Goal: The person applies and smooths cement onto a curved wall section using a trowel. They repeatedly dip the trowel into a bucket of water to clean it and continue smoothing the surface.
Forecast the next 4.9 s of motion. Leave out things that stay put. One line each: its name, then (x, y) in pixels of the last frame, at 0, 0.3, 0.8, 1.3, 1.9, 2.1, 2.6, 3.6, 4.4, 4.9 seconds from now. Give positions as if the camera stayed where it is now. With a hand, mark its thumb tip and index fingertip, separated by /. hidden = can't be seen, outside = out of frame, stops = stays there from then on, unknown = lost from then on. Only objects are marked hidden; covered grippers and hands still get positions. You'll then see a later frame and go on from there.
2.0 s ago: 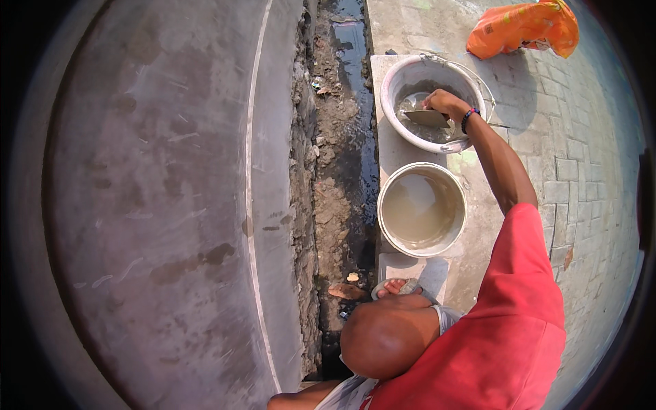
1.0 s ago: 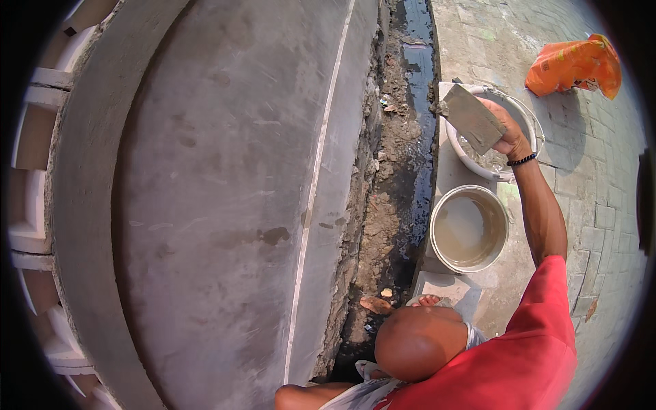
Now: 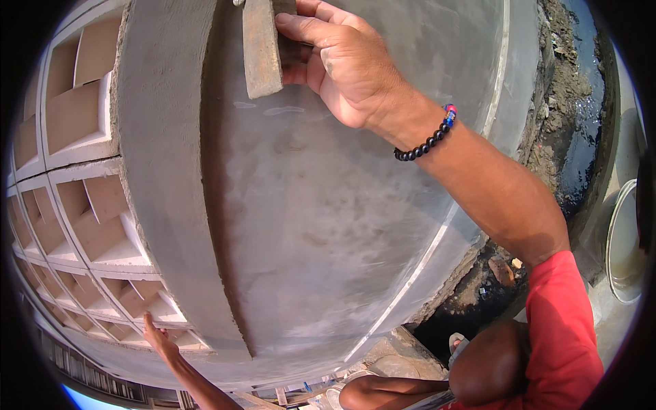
small rectangular cement trowel: (269, 41) (255, 37) (218, 135) (221, 28) outside (239, 7) (286, 5) (232, 26) outside outside
right hand: (284, 11)/(264, 8) outside (234, 117)/(237, 98) (235, 4)/outside outside outside outside (236, 12)/(253, 5) outside outside

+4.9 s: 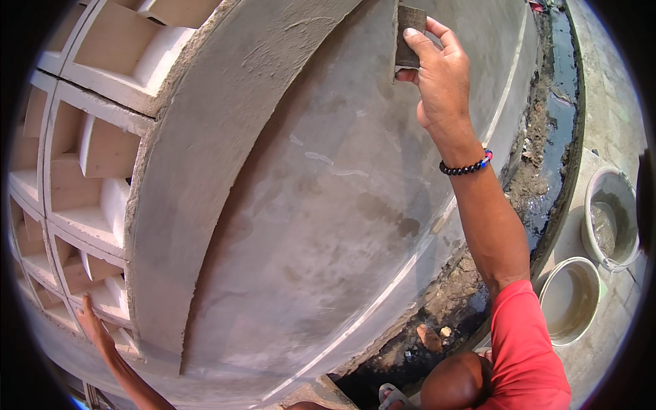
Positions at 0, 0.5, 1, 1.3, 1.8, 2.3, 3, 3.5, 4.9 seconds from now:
small rectangular cement trowel: (403, 37) (312, 83) (341, 40) (280, 195) (275, 98) (373, 22) (397, 8) (316, 117) (402, 16)
right hand: (406, 34)/(409, 24) (334, 81)/(337, 44) (361, 30)/(360, 30) (294, 177)/(294, 156) (302, 106)/(292, 69) outside (421, 7)/outside (342, 99)/(338, 89) (421, 6)/outside

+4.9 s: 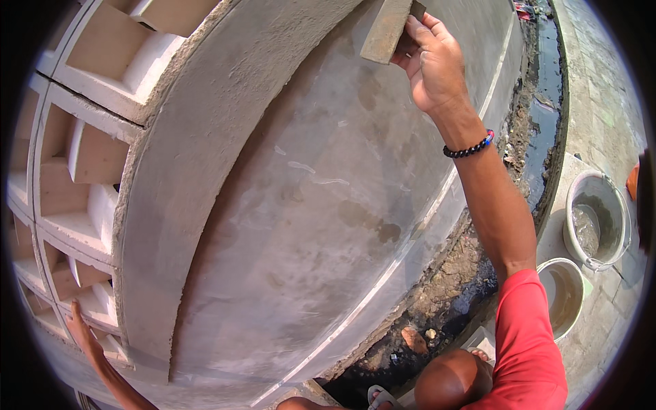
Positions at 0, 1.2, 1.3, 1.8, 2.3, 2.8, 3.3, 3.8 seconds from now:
small rectangular cement trowel: (390, 26) (349, 28) (283, 69) (375, 41) (312, 66) (313, 151) (191, 206) (270, 116)
right hand: (409, 17)/(396, 9) (359, 5)/outside (300, 71)/(300, 36) (406, 31)/(392, 24) (336, 56)/(333, 57) (321, 152)/(332, 124) (222, 207)/(212, 179) (288, 106)/(294, 99)

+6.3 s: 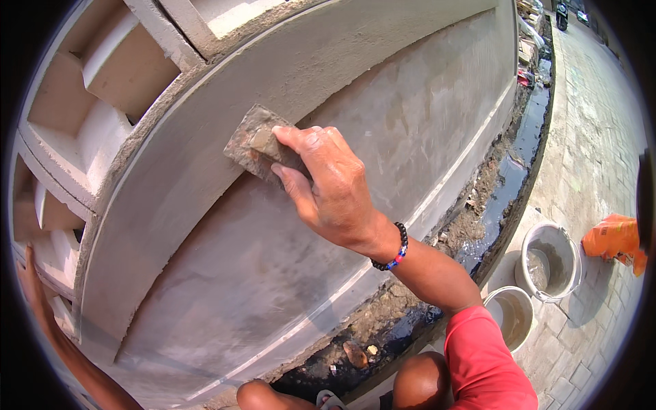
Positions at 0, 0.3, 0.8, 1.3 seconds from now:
small rectangular cement trowel: (268, 147) (455, 61) (326, 98) (433, 39)
right hand: (306, 145)/(309, 112) (454, 57)/(460, 51) (365, 94)/(375, 69) (447, 41)/(437, 40)

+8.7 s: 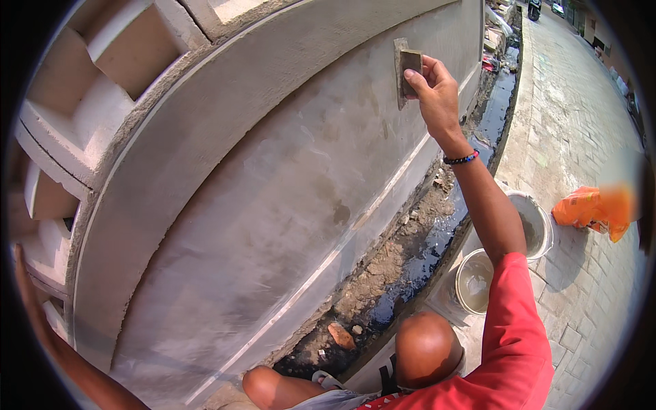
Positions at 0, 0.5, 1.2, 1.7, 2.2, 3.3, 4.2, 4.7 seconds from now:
small rectangular cement trowel: (406, 74) (266, 130) (346, 54) (339, 61) (338, 54) (325, 82) (271, 125) (274, 125)
right hand: (408, 70)/(412, 58) (293, 136)/(290, 104) (349, 57)/(353, 43) (345, 64)/(353, 50) (342, 65)/(350, 50) (341, 80)/(331, 72) (278, 135)/(282, 104) (282, 136)/(288, 102)

